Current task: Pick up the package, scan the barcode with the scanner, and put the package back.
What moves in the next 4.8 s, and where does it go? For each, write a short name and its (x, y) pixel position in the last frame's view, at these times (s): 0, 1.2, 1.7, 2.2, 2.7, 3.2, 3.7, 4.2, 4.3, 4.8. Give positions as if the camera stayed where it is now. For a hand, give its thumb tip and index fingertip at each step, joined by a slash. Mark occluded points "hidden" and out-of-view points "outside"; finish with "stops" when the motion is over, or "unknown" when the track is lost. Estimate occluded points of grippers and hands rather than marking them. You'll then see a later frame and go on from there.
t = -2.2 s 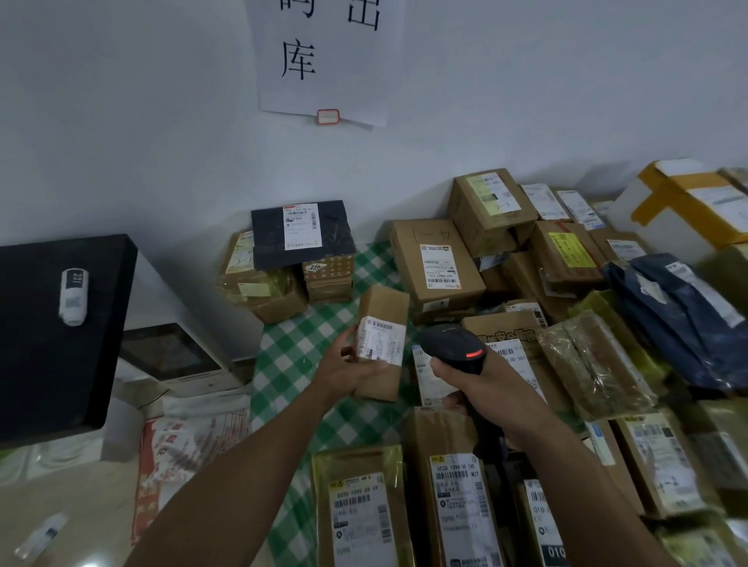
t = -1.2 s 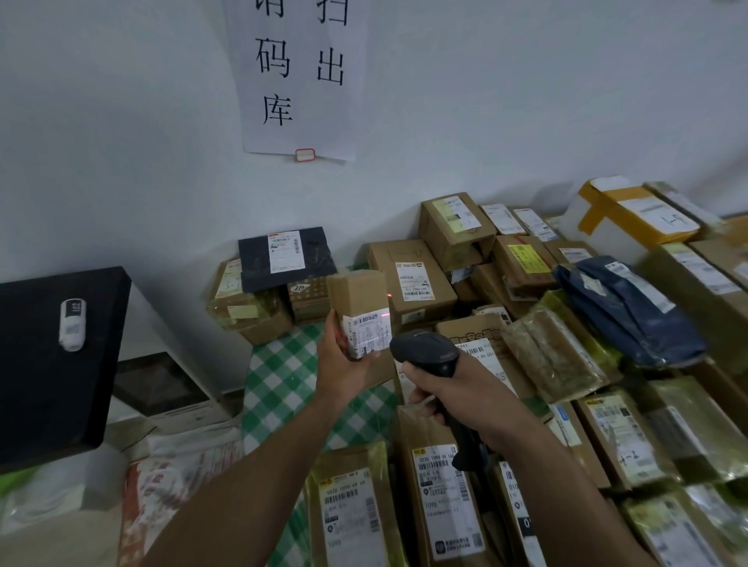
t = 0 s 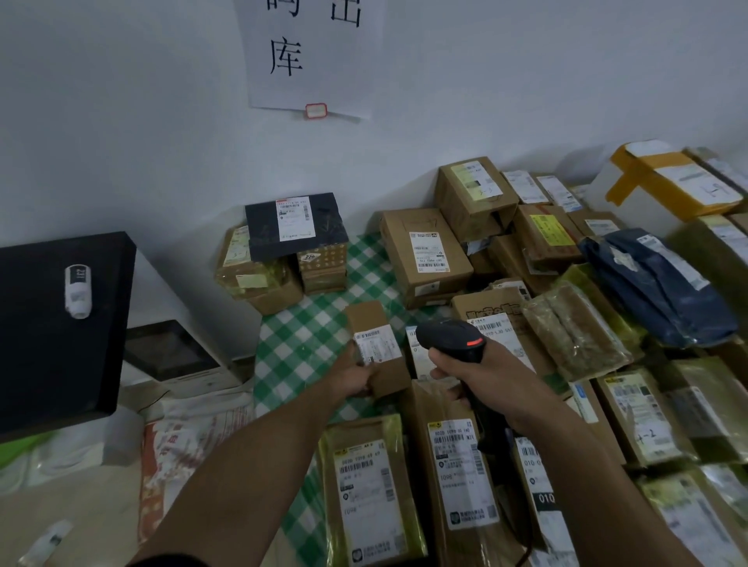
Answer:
black handheld barcode scanner: (459, 354) outside (213, 335) (260, 260) (303, 236) (295, 242) (254, 255) (257, 256) (257, 258) (276, 258)
flat black plastic mailer with white label: (296, 224) (296, 224) (296, 224) (291, 223) (263, 200) (234, 228) (224, 242) (221, 246) (222, 248) (243, 289)
left hand: (378, 367)/(369, 342) (240, 500)/(231, 473) (220, 317)/(224, 298) (260, 242)/(249, 227) (228, 234)/(222, 213) (190, 244)/(182, 225) (189, 242)/(187, 225) (194, 247)/(188, 227) (195, 249)/(189, 229) (218, 284)/(216, 265)
right hand: (430, 351)/(429, 343) outside/(235, 551) (178, 325)/(188, 321) (235, 253)/(243, 254) (274, 220)/(300, 223) (265, 230)/(287, 228) (221, 248)/(231, 245) (224, 249)/(233, 247) (224, 250)/(234, 249) (248, 251)/(255, 252)

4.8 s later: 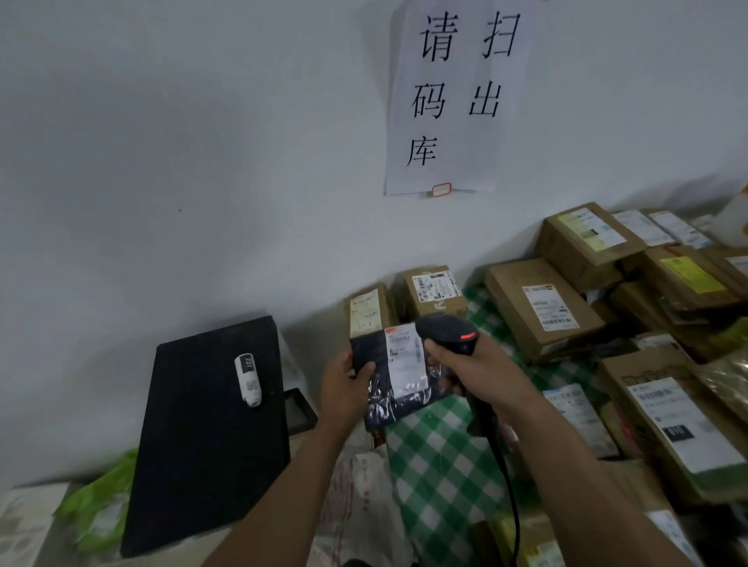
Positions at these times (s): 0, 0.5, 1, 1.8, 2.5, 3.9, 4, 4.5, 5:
black handheld barcode scanner: (452, 346) (471, 351) (456, 342) (431, 339) (424, 339) (461, 360) (459, 364) (455, 370) (430, 352)
flat black plastic mailer with white label: (402, 371) (442, 439) (419, 457) stops
taped cardboard box marked 3-1: (369, 312) (369, 312) (369, 312) (383, 320) (367, 309) (421, 397) (426, 409) (463, 459) (463, 459)
taped cardboard box with blue mark: (394, 354) (394, 354) (394, 354) (394, 354) (394, 354) (394, 354) (394, 354) (394, 354) (387, 329)
left hand: (371, 364)/(369, 346) (411, 428)/(405, 402) (357, 339)/(355, 349) (391, 361)/(368, 336) (373, 334)/(347, 331) (416, 416)/(403, 395) (424, 424)/(412, 405) (388, 387)/(385, 402) (399, 360)/(385, 364)
right hand: (426, 341)/(427, 340) (446, 345)/(449, 339) (436, 334)/(437, 334) (408, 333)/(413, 324) (399, 334)/(400, 322) (438, 353)/(439, 350) (436, 356)/(437, 354) (434, 361)/(438, 363) (410, 345)/(412, 343)

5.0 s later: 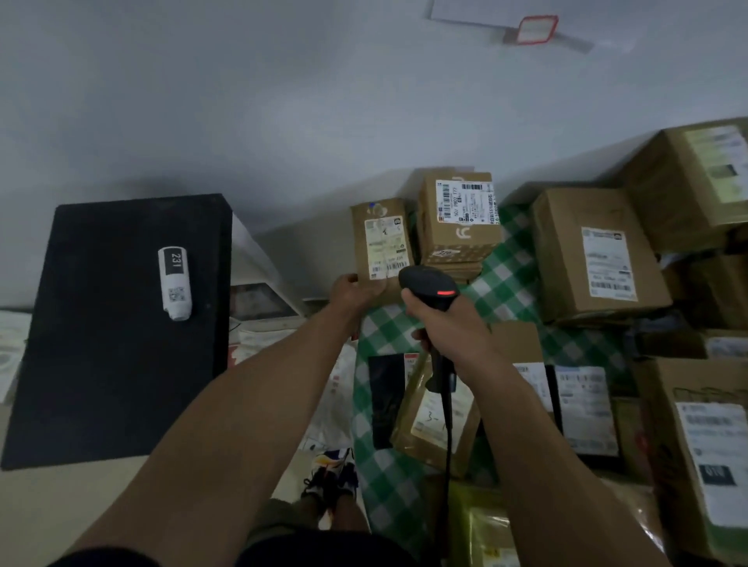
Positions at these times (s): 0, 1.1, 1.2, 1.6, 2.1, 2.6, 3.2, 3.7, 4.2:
black handheld barcode scanner: (432, 302) (417, 328) (418, 335) (423, 356) (515, 364) (568, 379) (533, 337) (551, 340) (544, 353)
taped cardboard box with blue mark: (383, 247) (337, 259) (330, 267) (337, 289) (475, 383) (536, 456) stops
cardboard box with white printed pattern: (460, 213) (460, 213) (460, 213) (460, 213) (460, 213) (460, 213) (467, 216) (491, 237) (481, 268)
left hand: (390, 287)/(372, 285) (359, 298)/(316, 265) (357, 303)/(313, 271) (359, 319)/(313, 283) (451, 406)/(423, 355) (487, 386)/(468, 406) (460, 237)/(452, 229) (473, 264)/(469, 236) (472, 236)/(467, 228)
right hand: (406, 287)/(410, 282) (381, 320)/(385, 316) (384, 328)/(388, 327) (387, 353)/(391, 356) (481, 347)/(485, 337) (540, 355)/(539, 359) (503, 317)/(504, 314) (521, 319)/(519, 318) (505, 333)/(513, 325)

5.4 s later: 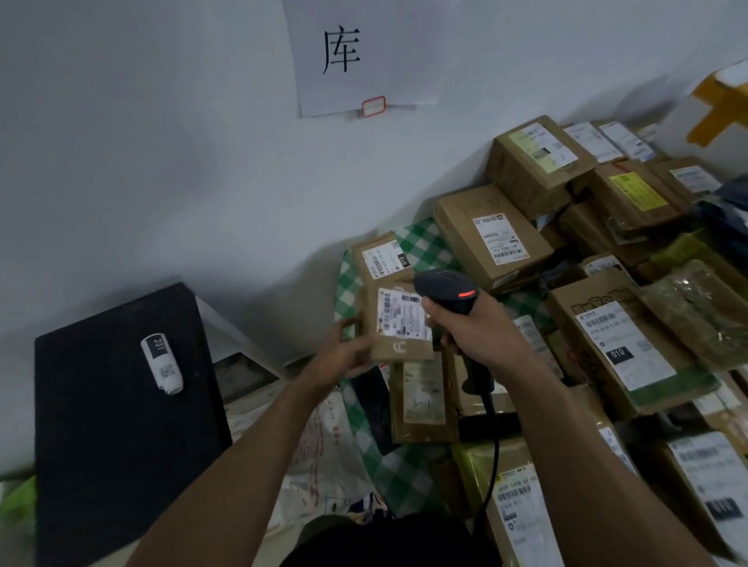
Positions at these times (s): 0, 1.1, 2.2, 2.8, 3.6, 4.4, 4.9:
black handheld barcode scanner: (452, 304) (441, 307) (447, 304) (450, 311) (423, 353) outside outside
cardboard box with white printed pattern: (397, 321) (419, 362) stops
small cardboard box with 010 label: (382, 261) (388, 267) (392, 249) (385, 262) (412, 269) stops
left hand: (381, 338)/(364, 321) (388, 303)/(356, 239) (365, 265)/(362, 266) (359, 280)/(354, 280) (366, 308)/(367, 300) outside outside
right hand: (426, 299)/(426, 293) (418, 303)/(420, 300) (420, 297)/(419, 295) (423, 302)/(422, 293) (392, 346)/(397, 330) outside outside

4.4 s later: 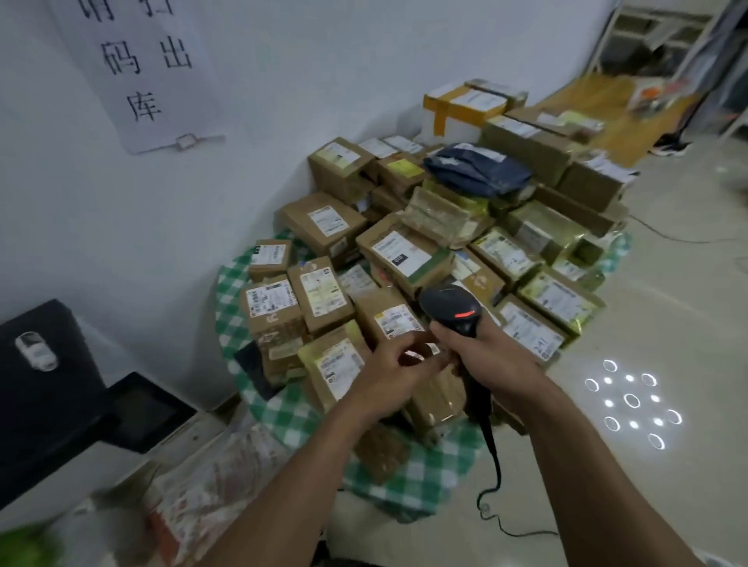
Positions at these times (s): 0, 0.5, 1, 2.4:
black handheld barcode scanner: (457, 324) (586, 270) (668, 186) (612, 192)
left hand: (449, 349)/(448, 346) (591, 308)/(582, 287) (685, 216)/(679, 202) (645, 189)/(623, 177)
right hand: (429, 319)/(441, 301) (560, 269)/(566, 256) (672, 193)/(657, 196) (625, 195)/(616, 192)

